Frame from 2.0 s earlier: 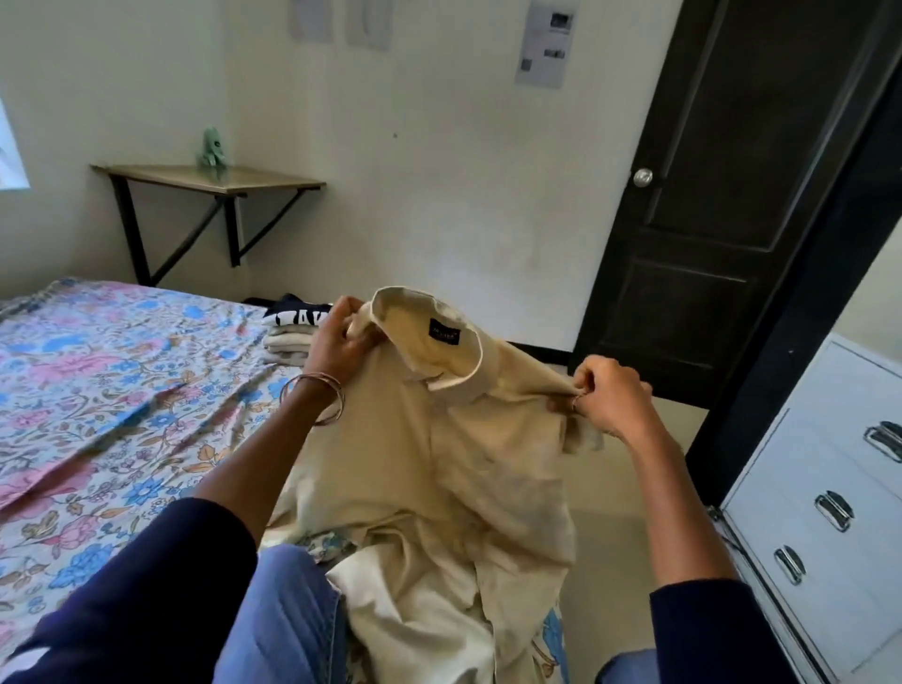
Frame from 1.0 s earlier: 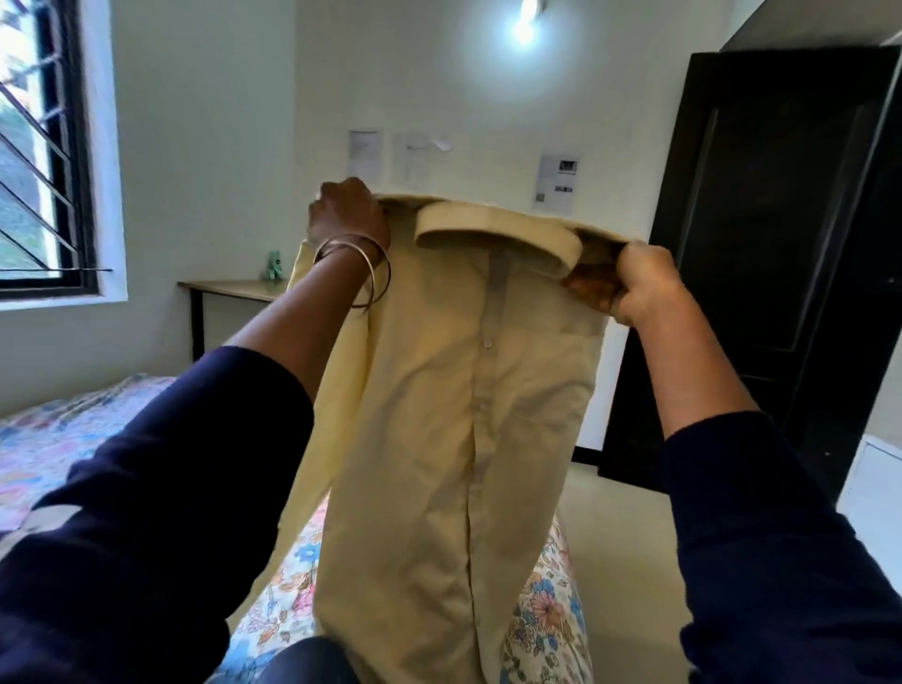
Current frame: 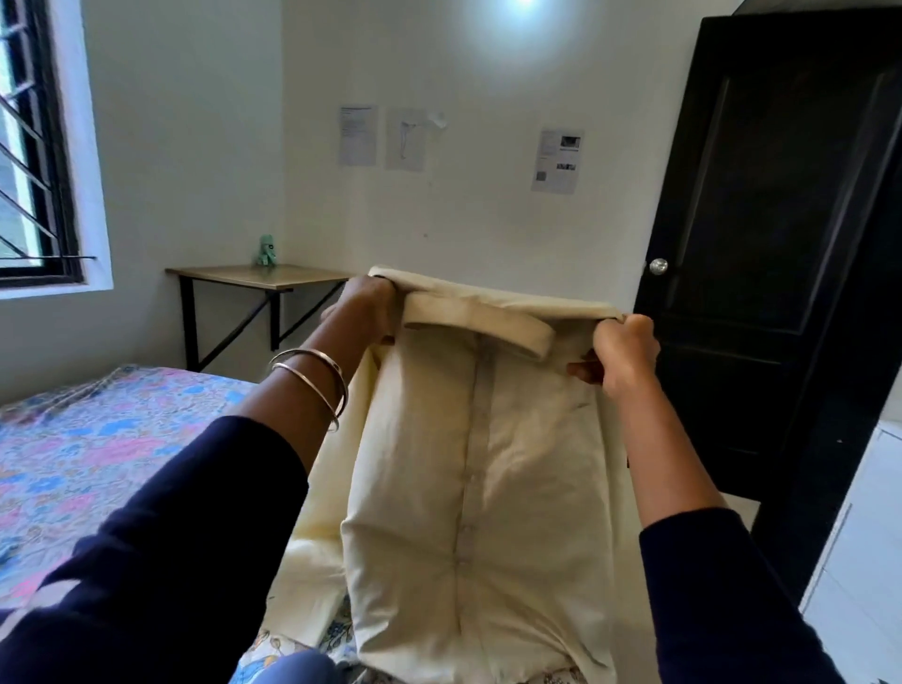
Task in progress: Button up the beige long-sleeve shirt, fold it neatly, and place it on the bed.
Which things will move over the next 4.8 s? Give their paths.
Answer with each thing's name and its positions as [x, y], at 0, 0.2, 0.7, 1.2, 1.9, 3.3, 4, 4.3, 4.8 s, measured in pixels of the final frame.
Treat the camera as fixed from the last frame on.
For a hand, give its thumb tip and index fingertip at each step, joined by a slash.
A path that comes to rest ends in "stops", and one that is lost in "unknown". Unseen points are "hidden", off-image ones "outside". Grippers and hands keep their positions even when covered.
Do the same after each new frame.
beige long-sleeve shirt: [479, 479] [506, 442] [376, 458] [345, 589] [335, 556] [300, 476] [264, 511] [256, 487] [291, 474]
left hand: [380, 284]/[387, 285] [417, 237]/[425, 230] [282, 367]/[278, 381] [338, 558]/[355, 552] [381, 590]/[392, 592] [173, 401]/[185, 391] [123, 480]/[85, 499] [124, 415]/[116, 422] [63, 478]/[49, 431]
right hand: [611, 331]/[600, 323] [634, 310]/[632, 283] [371, 542]/[380, 551] [402, 628]/[420, 603] [482, 589]/[460, 557] [411, 393]/[380, 400] [410, 452]/[388, 454] [387, 404]/[373, 397] [417, 422]/[403, 409]

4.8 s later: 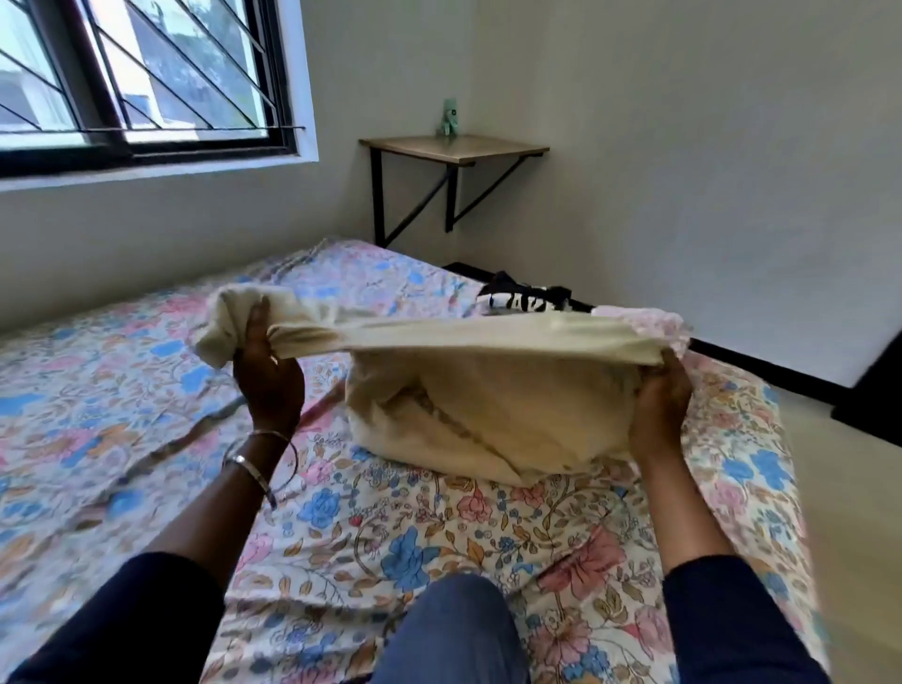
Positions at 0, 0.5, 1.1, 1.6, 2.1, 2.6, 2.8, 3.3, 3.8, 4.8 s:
beige long-sleeve shirt: [479, 395] [430, 483] [440, 458] [450, 451] [451, 449] [447, 465] [451, 467] [464, 479] [469, 477] [472, 474]
left hand: [276, 357]/[264, 308] [216, 567]/[193, 507] [265, 433]/[251, 374] [319, 474]/[303, 495] [301, 471]/[284, 451] [442, 496]/[442, 472] [483, 541]/[478, 491] [482, 534]/[481, 507] [230, 466]/[219, 467] [286, 458]/[275, 445]
right hand: [642, 360]/[624, 340] [603, 621]/[612, 609] [659, 507]/[647, 490] [537, 534]/[566, 533] [635, 572]/[630, 546] [629, 561]/[656, 546] [671, 554]/[680, 548] [553, 547]/[545, 525] [425, 495]/[421, 486] [444, 460]/[442, 441]

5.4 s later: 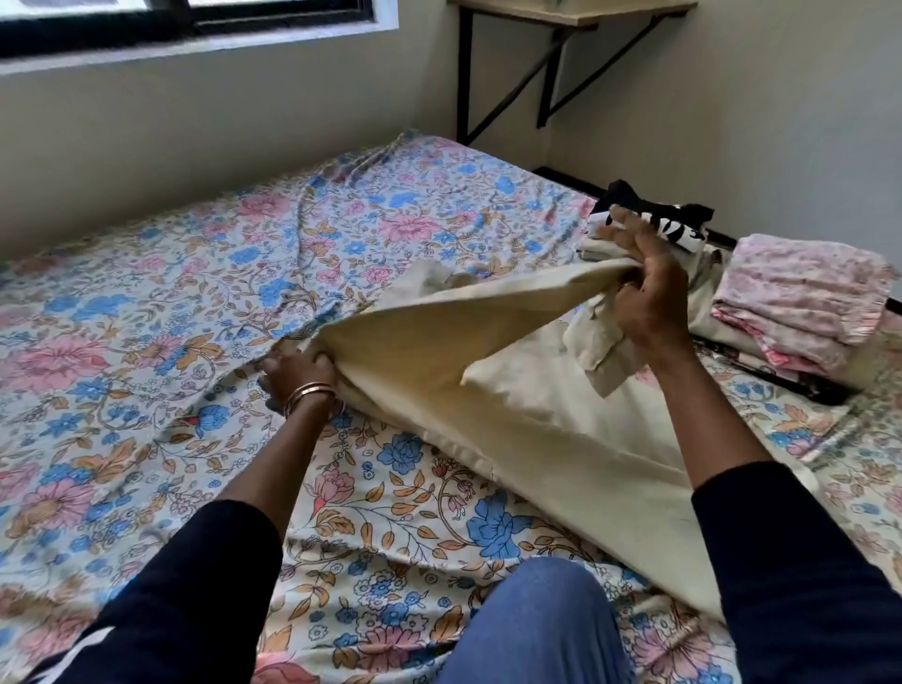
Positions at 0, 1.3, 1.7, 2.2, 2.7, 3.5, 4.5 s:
beige long-sleeve shirt: [543, 416] [546, 431] [545, 435] [548, 437] [546, 426] [541, 441] [526, 431]
left hand: [322, 356]/[297, 356] [442, 432]/[431, 409] [324, 364]/[363, 368] [386, 411]/[322, 433] [375, 373]/[346, 397] [308, 405]/[316, 385] [321, 347]/[284, 338]
right hand: [629, 292]/[610, 219] [673, 412]/[676, 402] [691, 475]/[719, 482] [564, 499]/[570, 458] [580, 519]/[558, 498] [510, 416]/[525, 380] [485, 373]/[501, 351]

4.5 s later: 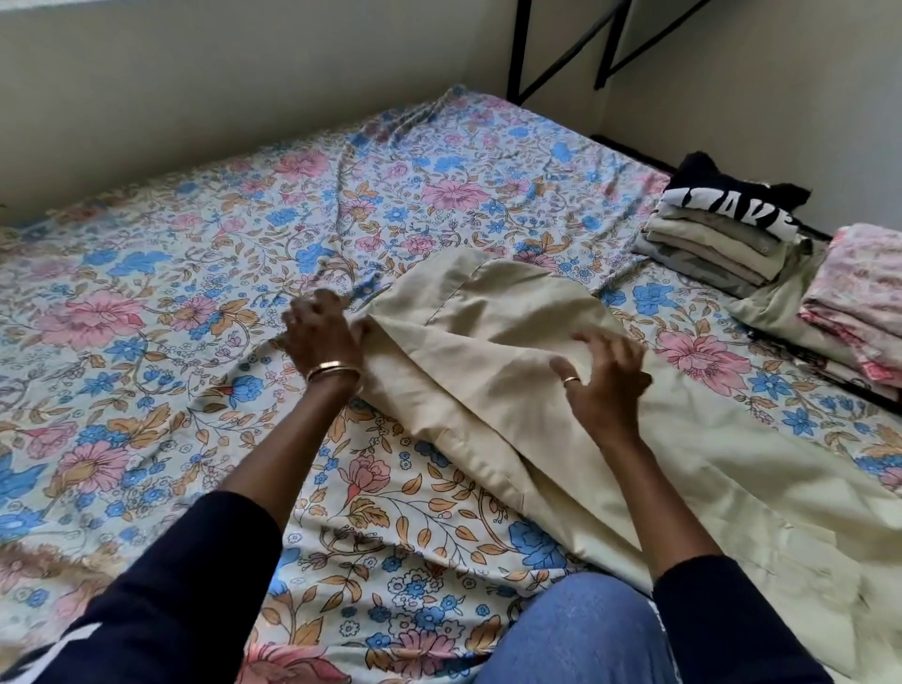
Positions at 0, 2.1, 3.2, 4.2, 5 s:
beige long-sleeve shirt: [578, 430] [584, 435] [575, 433] [606, 445] [589, 436]
left hand: [361, 323]/[323, 310] [343, 349]/[330, 363] [338, 336]/[305, 351] [624, 495]/[629, 403] [491, 374]/[483, 353]
right hand: [539, 364]/[558, 341] [571, 403]/[562, 394] [620, 445]/[644, 433] [815, 540]/[831, 525] [735, 543]/[769, 527]

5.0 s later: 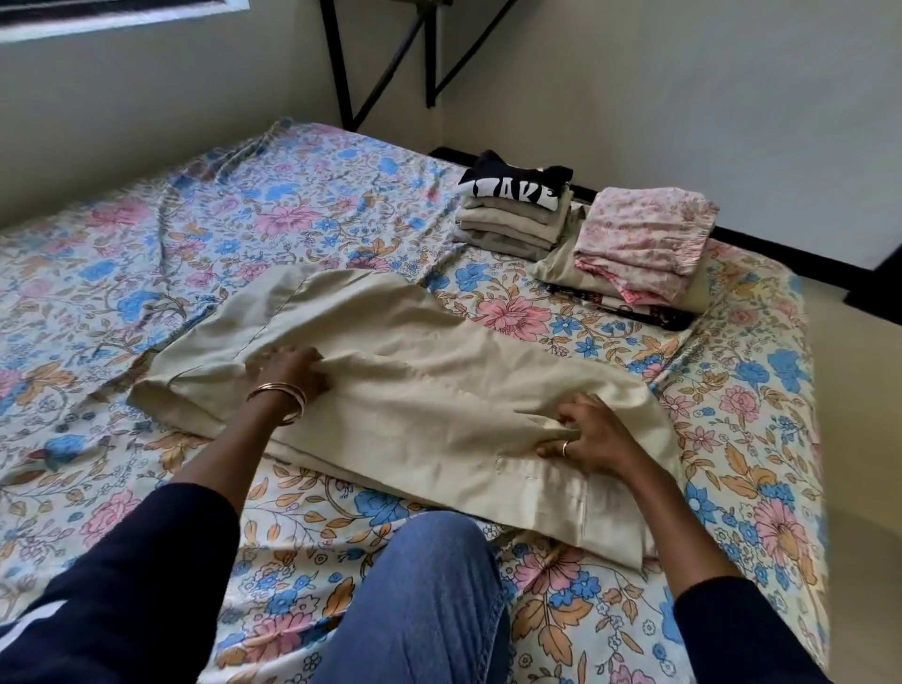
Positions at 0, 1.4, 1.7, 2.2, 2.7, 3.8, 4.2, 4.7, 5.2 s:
beige long-sleeve shirt: [416, 402] [418, 396] [416, 404] [423, 402] [429, 395] [412, 394] [418, 419] [419, 421] [414, 413]
left hand: [326, 372]/[317, 355] [345, 430]/[344, 389] [334, 449]/[343, 425] [245, 384]/[237, 410] [177, 353]/[172, 363] [438, 335]/[470, 326] [406, 378]/[454, 376] [418, 396]/[428, 372] [415, 376]/[420, 362]
right hand: [535, 452]/[556, 431] [451, 479]/[441, 434] [430, 485]/[440, 462] [397, 466]/[418, 461] [460, 435]/[470, 402] [499, 404]/[494, 388] [514, 398]/[516, 372] [525, 356]/[533, 342] [509, 253]/[510, 247]

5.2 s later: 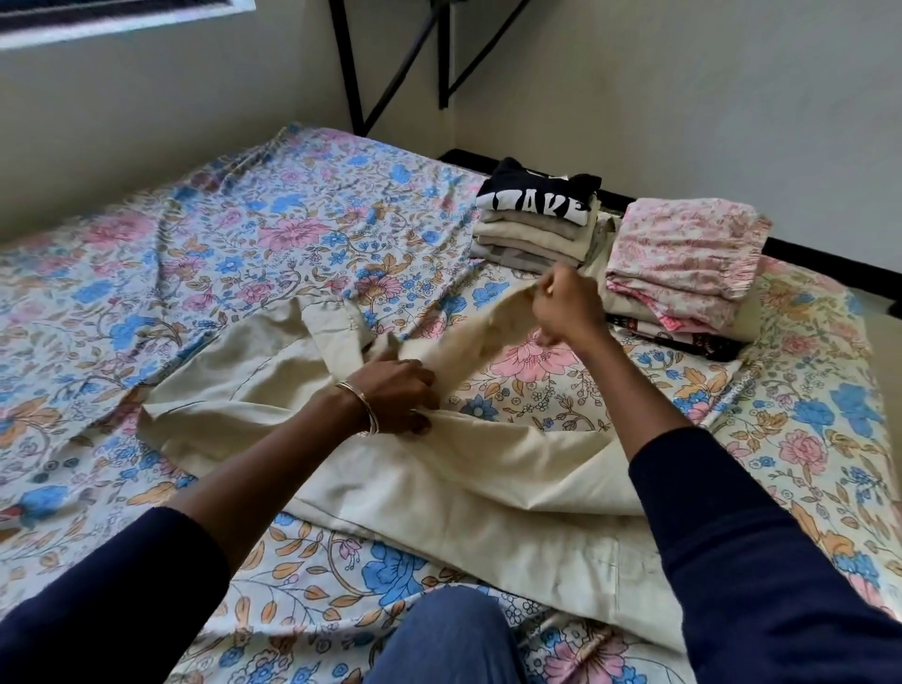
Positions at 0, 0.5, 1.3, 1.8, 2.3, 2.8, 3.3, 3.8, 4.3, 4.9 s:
beige long-sleeve shirt: [430, 465] [434, 461] [447, 432] [444, 431] [445, 428] [443, 437] [435, 466] [433, 466] [442, 459] [427, 451]
left hand: [430, 420]/[436, 403] [401, 390]/[404, 362] [432, 390]/[424, 371] [386, 372]/[375, 335] [395, 316]/[412, 309] [347, 343]/[339, 340] [349, 480]/[360, 448] [394, 481]/[408, 470] [467, 542]/[478, 481] [288, 343]/[304, 299]
right hand: [538, 281]/[539, 274] [551, 476]/[552, 440] [552, 415]/[550, 384] [505, 380]/[516, 347] [544, 367]/[558, 329] [713, 448]/[704, 425] [664, 557]/[652, 511] [648, 561]/[615, 526] [567, 501]/[598, 465] [395, 317]/[410, 333]

